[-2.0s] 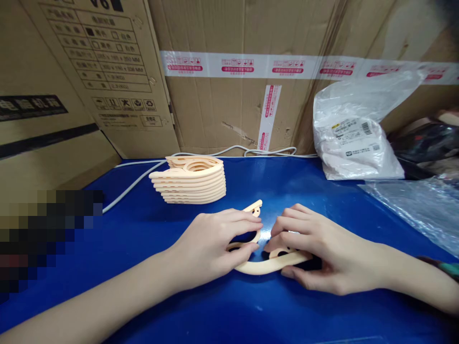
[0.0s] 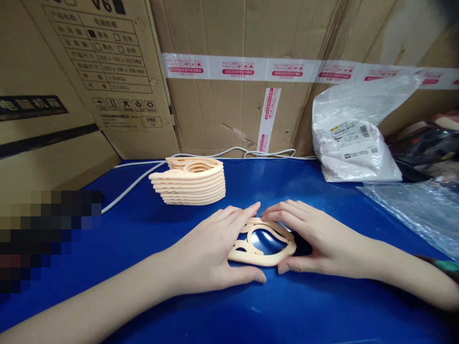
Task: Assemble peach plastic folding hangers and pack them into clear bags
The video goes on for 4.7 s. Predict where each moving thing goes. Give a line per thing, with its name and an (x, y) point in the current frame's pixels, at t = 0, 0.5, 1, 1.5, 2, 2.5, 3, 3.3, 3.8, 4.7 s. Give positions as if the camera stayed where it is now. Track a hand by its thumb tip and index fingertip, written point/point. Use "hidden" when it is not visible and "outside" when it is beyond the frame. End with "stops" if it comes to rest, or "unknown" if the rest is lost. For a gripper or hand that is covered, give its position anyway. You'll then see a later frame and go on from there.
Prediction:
peach plastic folding hanger: (260, 243) (264, 232) (262, 231) (233, 179) (188, 158) (189, 162) stops
left hand: (263, 278)/(259, 206) (263, 264)/(264, 211) (261, 261)/(261, 206) (232, 202)/(240, 156) (189, 169)/(196, 145) (191, 173)/(197, 150) (191, 173)/(199, 148) (191, 173)/(199, 146) (201, 158)/(213, 136) (258, 249)/(262, 216)
right hand: (279, 275)/(261, 226) (281, 223)/(287, 234) (281, 223)/(283, 234) (285, 222)/(271, 203) (283, 239)/(266, 211) stops

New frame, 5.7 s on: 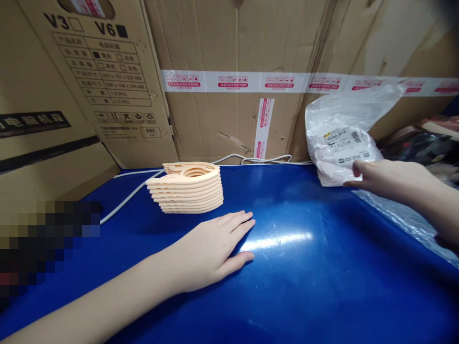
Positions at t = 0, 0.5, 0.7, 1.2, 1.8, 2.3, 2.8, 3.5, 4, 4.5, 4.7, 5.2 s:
peach plastic folding hanger: (186, 174) (186, 174) (186, 174) (186, 174) (186, 174) (186, 174) (186, 174) (186, 174) (191, 173) (191, 174) (204, 179) (267, 248)
clear plastic bag: (409, 214) (411, 216) (411, 215) (410, 216) (314, 269) (302, 263) (295, 254) (292, 250) (289, 247) stops
right hand: (343, 180)/(359, 180) (365, 193)/(366, 187) (364, 191)/(370, 187) (353, 185)/(359, 186) (290, 266)/(264, 228) (288, 254)/(269, 205) (282, 241)/(270, 201) (286, 239)/(273, 201) (283, 232)/(271, 195) (289, 223)/(272, 189) (291, 222)/(273, 189) (287, 282)/(271, 211)

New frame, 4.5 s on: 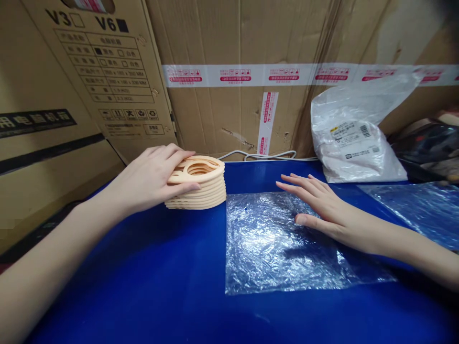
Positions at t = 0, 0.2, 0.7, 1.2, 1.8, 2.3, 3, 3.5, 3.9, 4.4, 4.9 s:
peach plastic folding hanger: (194, 170) (206, 175) (270, 244) (314, 198) (321, 210) (286, 214) (259, 209) stops
left hand: (201, 183)/(193, 157) (215, 194)/(205, 154) (282, 288)/(263, 203) (263, 285)/(252, 195) (251, 299)/(241, 211) (253, 301)/(244, 214) (247, 298)/(252, 225) (251, 298)/(252, 219) (215, 194)/(212, 153) (196, 182)/(193, 159) (191, 183)/(191, 155)
right hand: (293, 220)/(275, 185) (294, 218)/(276, 185) (291, 278)/(274, 207) (324, 215)/(306, 169) (340, 220)/(313, 185) (313, 224)/(291, 182) (286, 213)/(281, 180) (291, 210)/(284, 182) (305, 200)/(295, 177) (301, 203)/(293, 182) (302, 202)/(295, 181)

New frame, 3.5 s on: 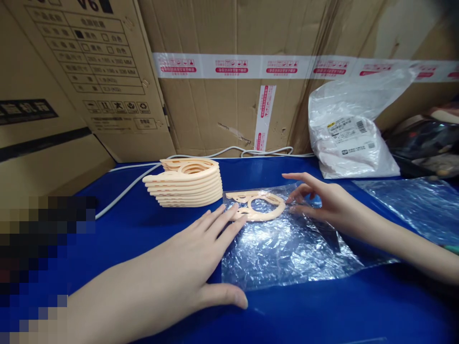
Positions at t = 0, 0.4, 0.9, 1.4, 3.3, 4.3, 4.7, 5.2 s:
peach plastic folding hanger: (183, 170) (183, 170) (185, 170) (187, 170) hidden (267, 247) stops
left hand: (249, 299)/(250, 216) (210, 191)/(207, 147) (190, 178)/(187, 154) (185, 180)/(185, 150) (231, 284)/(244, 217) (249, 275)/(245, 223) (248, 273)/(245, 223) (244, 272)/(246, 220)
right hand: (289, 207)/(282, 178) (303, 196)/(292, 173) (299, 199)/(291, 178) (301, 198)/(293, 177) unknown

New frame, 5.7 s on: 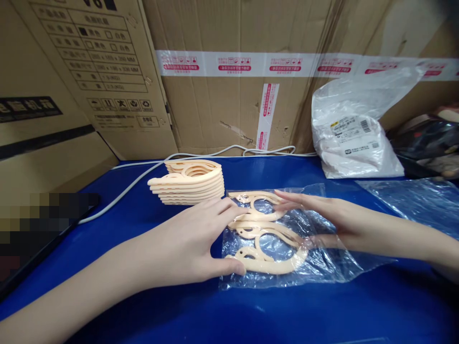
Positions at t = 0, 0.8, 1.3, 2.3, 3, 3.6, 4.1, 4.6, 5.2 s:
clear plastic bag: (296, 237) (297, 238) (297, 239) (303, 245) (303, 245) (303, 245) (303, 245) (302, 245) (301, 242)
peach plastic folding hanger: (187, 173) (187, 173) (187, 173) (190, 172) (238, 195) (272, 224) (280, 235) (351, 188) (339, 208)
left hand: (246, 270)/(250, 217) (245, 270)/(252, 220) (247, 270)/(254, 218) (193, 187)/(192, 155) (241, 222)/(237, 167) (264, 258)/(261, 189) (280, 267)/(271, 200) (234, 213)/(240, 211) (228, 215)/(229, 221)
right hand: (305, 242)/(277, 191) (307, 248)/(275, 196) (307, 248)/(274, 195) (307, 200)/(295, 186) (312, 194)/(300, 178) (304, 212)/(312, 204) (296, 267)/(277, 205) (357, 193)/(336, 160) (351, 218)/(326, 188)

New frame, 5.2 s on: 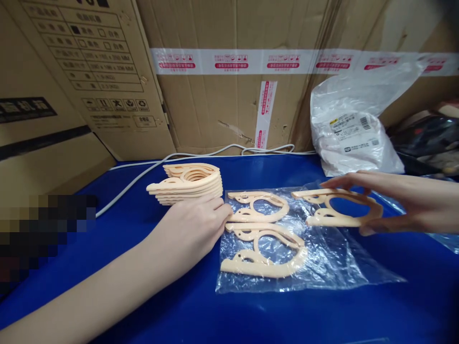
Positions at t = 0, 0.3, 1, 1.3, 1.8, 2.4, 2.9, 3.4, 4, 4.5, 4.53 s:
peach plastic folding hanger: (339, 207) (311, 215) (271, 207) (263, 206) (259, 206) stops
left hand: (225, 216)/(226, 221) (222, 215)/(227, 220) (220, 217)/(221, 222) (219, 218)/(222, 223) (218, 218)/(220, 223) (220, 216)/(220, 222) (214, 187)/(215, 184) (208, 184)/(206, 186) (199, 183)/(191, 155) (202, 186)/(194, 165) (202, 185)/(194, 163)
right hand: (351, 217)/(325, 187) (325, 228)/(301, 188) (300, 221)/(289, 183) (290, 218)/(284, 182) (286, 217)/(279, 181) (287, 209)/(276, 180) (287, 211)/(276, 181) (284, 213)/(276, 185) (286, 216)/(277, 183) (320, 185)/(298, 164) (320, 184)/(299, 163)

